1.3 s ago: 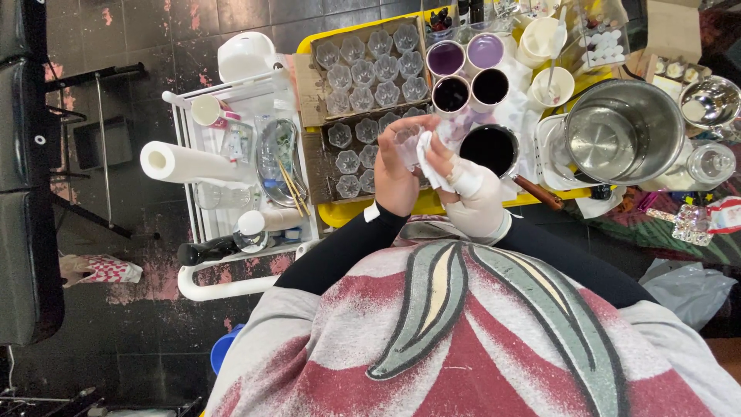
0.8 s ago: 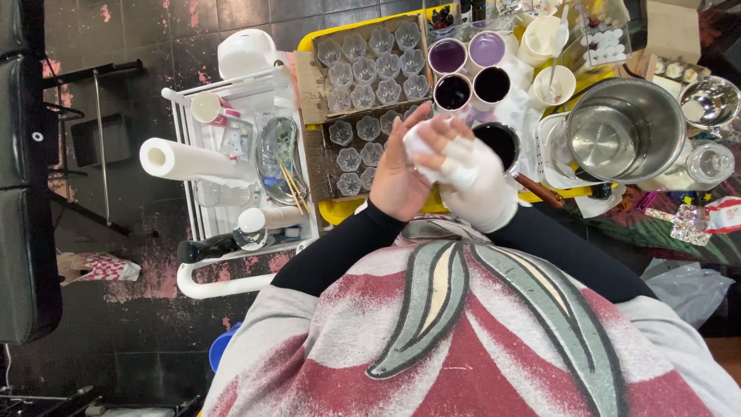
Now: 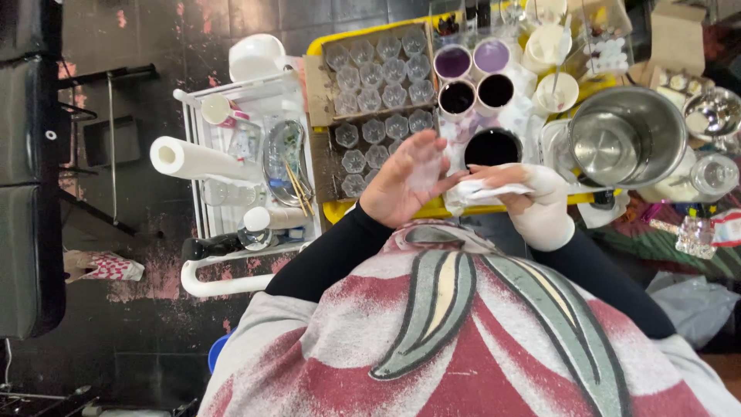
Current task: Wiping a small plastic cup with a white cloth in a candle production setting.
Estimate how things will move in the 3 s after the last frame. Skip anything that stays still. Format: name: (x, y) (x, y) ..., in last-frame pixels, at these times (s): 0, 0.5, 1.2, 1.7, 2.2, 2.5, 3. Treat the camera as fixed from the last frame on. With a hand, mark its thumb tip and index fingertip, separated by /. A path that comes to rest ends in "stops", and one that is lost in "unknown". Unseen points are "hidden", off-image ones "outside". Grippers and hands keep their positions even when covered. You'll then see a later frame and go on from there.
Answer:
small clear plastic cup: (425, 171) (425, 162) (424, 150) (438, 156) (452, 161) stops
white cloth: (477, 191) (424, 151) (462, 149) (443, 168) (481, 151) (446, 166) (494, 147)
left hand: (402, 156)/(431, 134) (390, 125)/(436, 118) (395, 125)/(432, 125) (414, 127)/(446, 136) (431, 130)/(466, 133) (431, 137)/(453, 142) (424, 131)/(462, 145)
right hand: (483, 196)/(479, 197) (445, 170)/(425, 159) (480, 168)/(461, 148) (455, 190)/(441, 178) (491, 174)/(480, 141) (457, 195)/(441, 183) (491, 176)/(490, 145)

